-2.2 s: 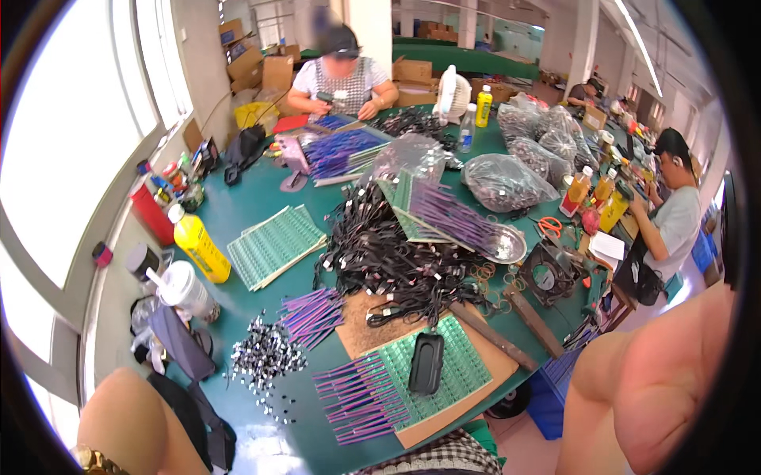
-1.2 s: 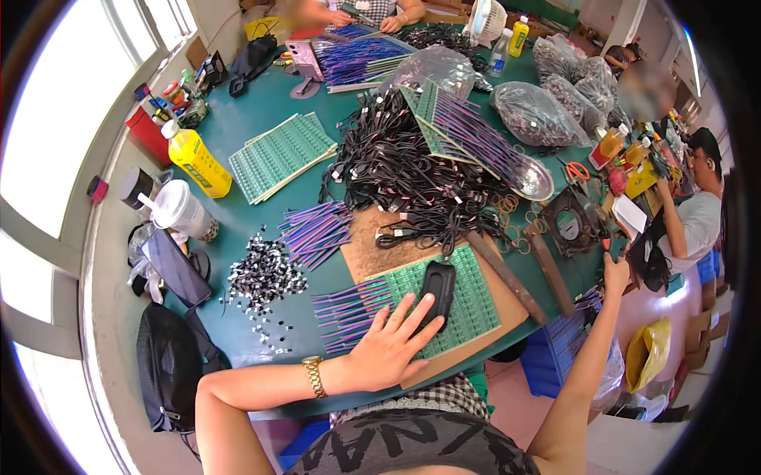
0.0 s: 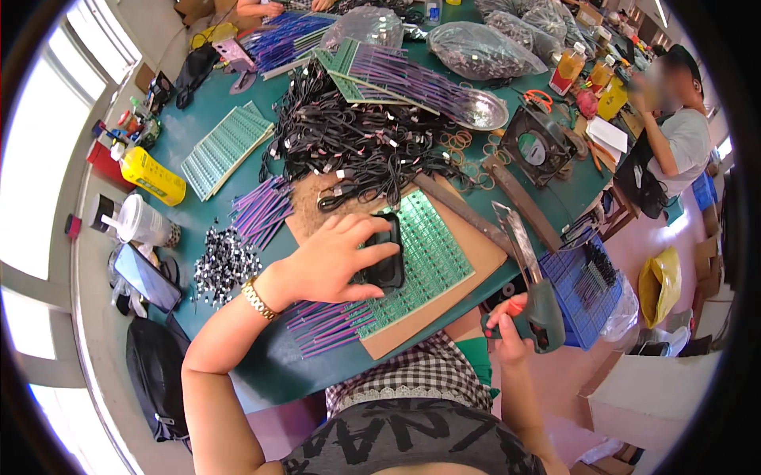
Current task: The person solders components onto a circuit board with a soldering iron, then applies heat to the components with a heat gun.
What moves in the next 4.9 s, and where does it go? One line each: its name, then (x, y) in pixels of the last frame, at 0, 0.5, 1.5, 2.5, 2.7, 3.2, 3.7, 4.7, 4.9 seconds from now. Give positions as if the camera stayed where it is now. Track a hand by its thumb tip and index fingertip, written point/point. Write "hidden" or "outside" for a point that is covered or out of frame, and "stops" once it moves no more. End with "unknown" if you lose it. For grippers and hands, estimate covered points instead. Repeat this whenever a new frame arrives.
black plastic case: (384, 251) (389, 243) (191, 348) stops
green soldering gun: (537, 306) (547, 311) (556, 283) (507, 308) (487, 319) (471, 349) (485, 392) stops
left hand: (379, 287)/(393, 242) (369, 279)/(388, 261) (248, 267)/(247, 249) (284, 222)/(283, 216) (276, 225)/(276, 219) (353, 336)/(370, 322) (362, 344)/(373, 334) stops
right hand: (503, 318)/(514, 295) (510, 320)/(521, 299) (527, 320)/(528, 269) (479, 345)/(482, 309) (459, 347)/(460, 313) (444, 368)/(442, 359) (458, 412)/(455, 394) stops

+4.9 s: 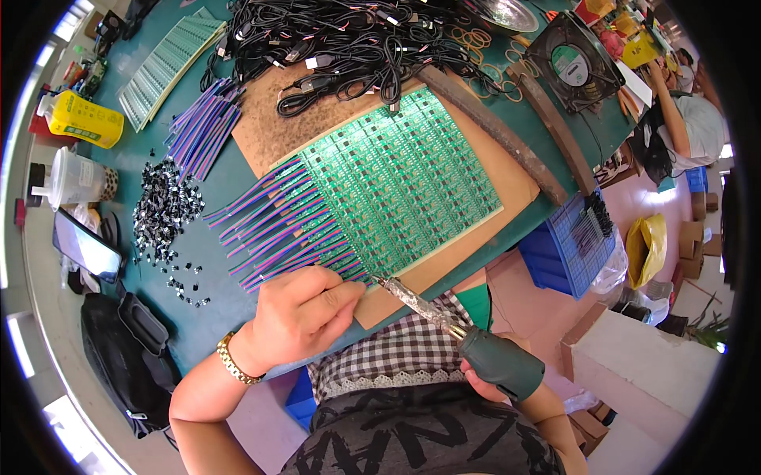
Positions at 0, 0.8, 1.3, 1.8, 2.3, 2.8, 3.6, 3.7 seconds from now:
green soldering gun: (492, 357) (497, 355) (501, 359) (504, 361) (517, 356) (516, 349) (570, 251) (570, 242)
left hand: (347, 298)/(359, 288) (346, 297)/(359, 287) (346, 295)/(360, 286) (349, 297)/(357, 287) (350, 300)/(359, 288) (348, 296)/(359, 289) (361, 341)/(381, 280) (355, 339)/(383, 276)
right hand: (460, 378)/(460, 357) (463, 377)/(461, 358) (464, 376)/(461, 357) (464, 379)/(463, 360) (475, 373)/(473, 361) (476, 365)/(474, 357) (539, 283)/(542, 246) (537, 270)/(532, 231)

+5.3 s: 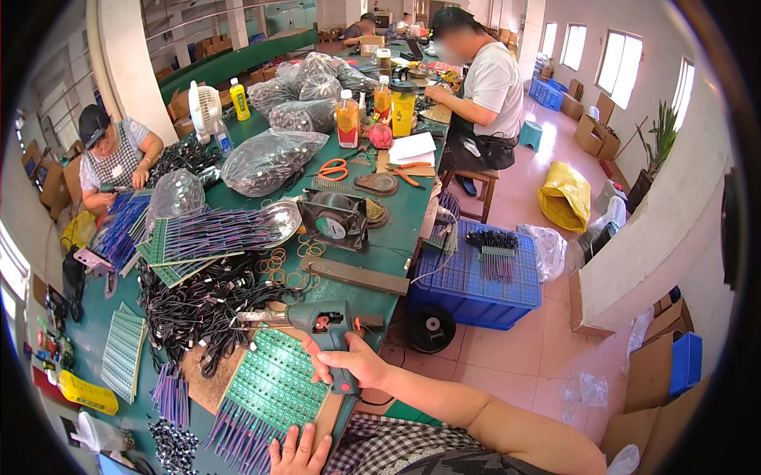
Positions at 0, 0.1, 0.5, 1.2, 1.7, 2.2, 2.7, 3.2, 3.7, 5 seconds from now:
green soldering gun: (321, 322) (320, 322) (321, 322) (330, 319) (322, 326) (318, 331) (337, 319) (336, 317) (332, 326) (332, 323)
right hand: (320, 356)/(304, 346) (319, 357)/(303, 347) (319, 357)/(303, 348) (326, 352)/(310, 344) (320, 361)/(299, 347) (318, 365)/(302, 350) (342, 348)/(322, 334) (345, 350)/(327, 333) (343, 363)/(322, 343) (346, 363)/(323, 346)

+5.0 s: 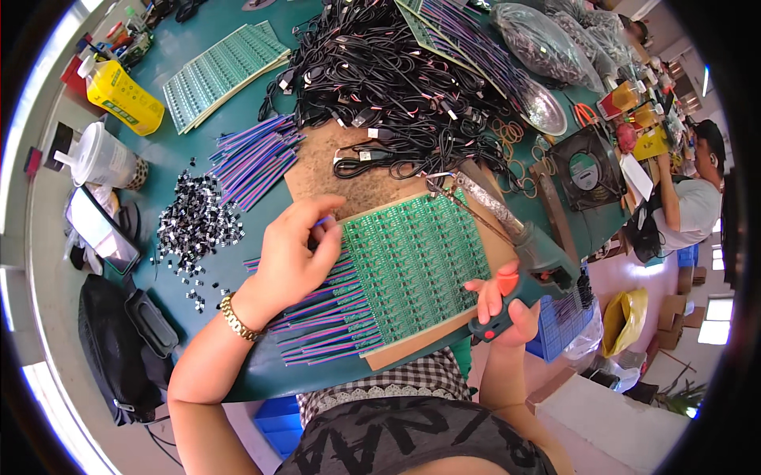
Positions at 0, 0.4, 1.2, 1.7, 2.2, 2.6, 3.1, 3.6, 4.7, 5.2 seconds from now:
green soldering gun: (541, 259) (543, 260) (488, 263) (495, 287) (498, 277) (500, 271) (496, 262) (508, 250) (497, 280) (483, 285)
short multicolored ribbon wire: (321, 224) (317, 199) (399, 320) (397, 321) (404, 317) (404, 314) (396, 337) (386, 311) (396, 322) (394, 327)
left hand: (335, 228)/(341, 206) (315, 207)/(325, 194) (388, 328)/(385, 323) (386, 329)/(383, 326) (398, 321)/(398, 320) (400, 320)/(393, 319) (400, 318)/(411, 335) (379, 320)/(372, 322) (380, 328)/(368, 331) (382, 334)/(377, 333)
right hand: (517, 306)/(503, 263) (519, 307)/(506, 265) (416, 320)/(438, 258) (403, 334)/(436, 280) (416, 312)/(444, 262) (416, 312)/(449, 265) (422, 315)/(446, 266) (441, 301)/(462, 251) (416, 319)/(437, 273) (406, 328)/(424, 275)

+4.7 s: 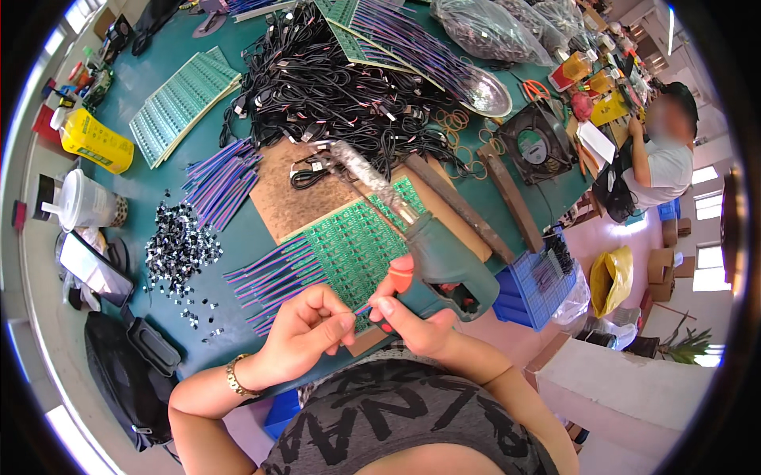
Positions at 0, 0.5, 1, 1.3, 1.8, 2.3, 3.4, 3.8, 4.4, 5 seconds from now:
green soldering gun: (447, 261) (433, 268) (424, 263) (427, 272) (530, 258) (566, 286) (440, 299) (439, 311) (467, 312) (444, 316)
short multicolored ribbon wire: (361, 310) (360, 314) (351, 333) (359, 336) (288, 275) (218, 253) (323, 229) stops
left hand: (348, 318)/(340, 322) (351, 322)/(347, 322) (351, 309)/(360, 327) (359, 316)/(362, 336) (282, 274)/(286, 272) (198, 262)/(204, 245) (308, 241)/(315, 230) stops
right hand: (379, 306)/(390, 263) (372, 314)/(378, 266) (372, 317)/(375, 271) (378, 323)/(381, 278) (484, 298)/(488, 255) (528, 315)/(532, 273) (418, 334)/(406, 298) (407, 340)/(405, 320) (421, 344)/(416, 324) (414, 357)/(404, 324)

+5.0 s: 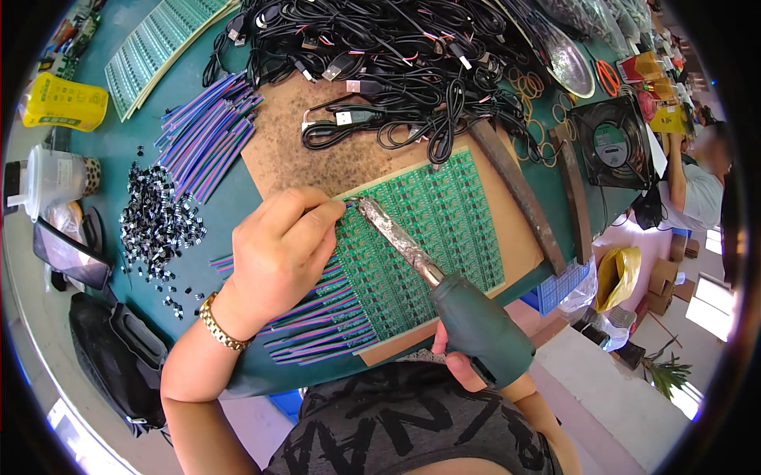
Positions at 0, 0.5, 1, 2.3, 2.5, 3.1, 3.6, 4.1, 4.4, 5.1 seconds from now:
green soldering gun: (478, 324) (491, 327) (486, 325) (489, 325) (491, 325) (497, 323) (491, 325) (481, 323) (493, 325) (478, 327)
right hand: (435, 364)/(431, 328) (444, 354)/(446, 326) (438, 361)/(434, 337) (442, 353)/(440, 329) (447, 355)/(445, 338) (447, 355)/(445, 314) (442, 360)/(438, 337) (439, 364)/(435, 347) (444, 357)/(442, 327) (439, 356)/(439, 337)

